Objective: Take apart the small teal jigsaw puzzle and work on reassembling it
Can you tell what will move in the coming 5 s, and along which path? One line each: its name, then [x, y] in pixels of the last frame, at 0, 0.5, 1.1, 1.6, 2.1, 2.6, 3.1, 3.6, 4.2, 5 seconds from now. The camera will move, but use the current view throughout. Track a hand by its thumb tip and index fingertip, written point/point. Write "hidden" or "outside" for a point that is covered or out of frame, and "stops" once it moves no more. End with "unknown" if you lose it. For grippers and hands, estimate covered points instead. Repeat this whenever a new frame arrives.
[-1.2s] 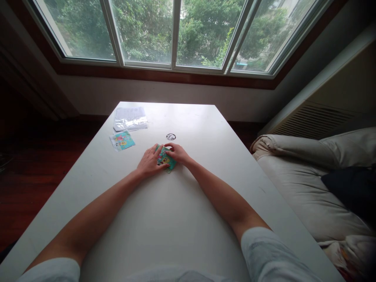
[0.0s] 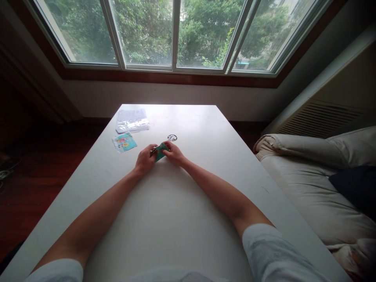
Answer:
small teal jigsaw puzzle: [160, 152] [156, 148] [155, 147] [156, 147] [156, 148] [156, 147] [154, 151] [153, 152] [151, 155] [155, 155]
left hand: [157, 152]/[159, 147] [159, 154]/[155, 144] [153, 152]/[153, 142] [154, 149]/[154, 147] [153, 150]/[155, 148] [152, 148]/[152, 148] [150, 150]/[153, 144] [150, 148]/[152, 145] [145, 148]/[148, 143] [150, 147]/[151, 149]
right hand: [162, 151]/[162, 147] [156, 145]/[156, 143] [157, 146]/[156, 145] [157, 148]/[155, 146] [158, 148]/[156, 147] [157, 149]/[158, 149] [159, 149]/[154, 147] [157, 149]/[156, 149] [151, 163]/[150, 153] [156, 153]/[155, 152]

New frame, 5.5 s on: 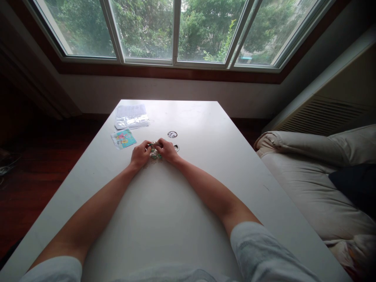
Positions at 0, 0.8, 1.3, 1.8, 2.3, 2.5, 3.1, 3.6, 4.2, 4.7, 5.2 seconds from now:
left hand: [151, 147]/[152, 145] [151, 146]/[151, 148] [152, 147]/[153, 147] [152, 147]/[153, 150] [152, 146]/[153, 147] [153, 146]/[153, 147] [154, 146]/[154, 147] [151, 146]/[151, 148] [150, 158]/[144, 158] [145, 161]/[145, 160] [152, 153]/[149, 154]
right hand: [156, 147]/[158, 147] [157, 148]/[156, 146] [157, 147]/[156, 146] [158, 147]/[156, 146] [157, 145]/[157, 145] [157, 146]/[156, 146] [156, 144]/[156, 145] [157, 145]/[155, 145] [162, 156]/[163, 155] [160, 149]/[158, 149] [155, 152]/[155, 153]

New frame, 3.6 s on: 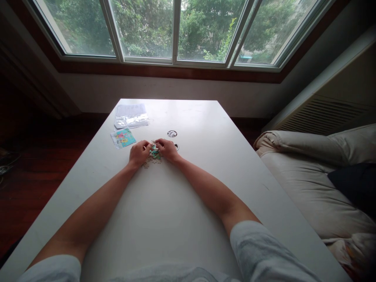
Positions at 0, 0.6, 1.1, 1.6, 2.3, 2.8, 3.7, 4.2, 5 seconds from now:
left hand: [151, 145]/[151, 148] [150, 157]/[144, 157] [145, 160]/[145, 159] [152, 153]/[149, 153] [149, 151]/[149, 152] [146, 166]/[146, 156] [148, 151]/[150, 150] [148, 152]/[151, 148] [153, 148]/[149, 144]
right hand: [157, 144]/[155, 144] [162, 155]/[163, 154] [160, 148]/[158, 148] [155, 151]/[155, 152] [155, 150]/[155, 150] [163, 162]/[164, 157] [159, 151]/[156, 152] [158, 149]/[154, 148] [155, 148]/[154, 149]

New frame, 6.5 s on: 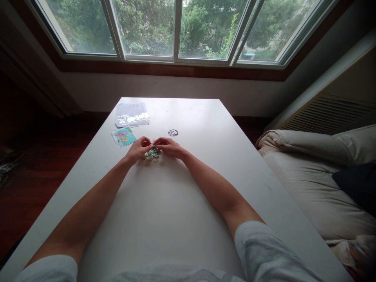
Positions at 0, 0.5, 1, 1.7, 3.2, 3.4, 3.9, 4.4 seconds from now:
left hand: [156, 147]/[150, 145] [154, 146]/[149, 145] [152, 146]/[149, 146] [155, 150]/[157, 143] [146, 143]/[147, 143] [148, 144]/[150, 139] [147, 139]/[147, 139] [146, 139]/[144, 146]
right hand: [157, 147]/[155, 146] [157, 148]/[157, 147] [158, 145]/[156, 144] [162, 146]/[156, 144] [160, 148]/[155, 147] [159, 148]/[155, 147] [157, 146]/[155, 148] [151, 142]/[154, 135]

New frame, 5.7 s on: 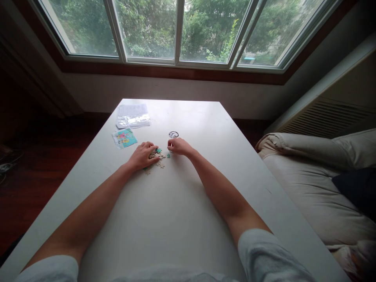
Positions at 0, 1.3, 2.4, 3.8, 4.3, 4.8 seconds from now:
left hand: [159, 159]/[160, 149] [146, 148]/[150, 141] [152, 148]/[152, 143] [147, 162]/[152, 158] [148, 157]/[154, 155] [148, 154]/[154, 152]

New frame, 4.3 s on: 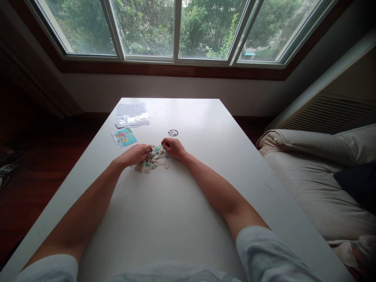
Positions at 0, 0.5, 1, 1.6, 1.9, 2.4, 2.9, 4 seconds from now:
small teal jigsaw puzzle: [153, 158] [152, 159] [151, 160] [146, 161] [146, 160] [149, 161] [150, 160] [154, 159]
left hand: [147, 155]/[153, 153] [147, 152]/[153, 150] [147, 153]/[149, 149] [140, 169]/[142, 155] [142, 164]/[143, 159] [146, 156]/[144, 159] [145, 155]/[144, 155] [148, 153]/[147, 154]
right hand: [164, 145]/[162, 146] [164, 146]/[162, 146] [160, 148]/[159, 145] [150, 165]/[148, 153] [150, 158]/[152, 155] [154, 151]/[151, 150] [157, 148]/[153, 147] [161, 138]/[156, 141]

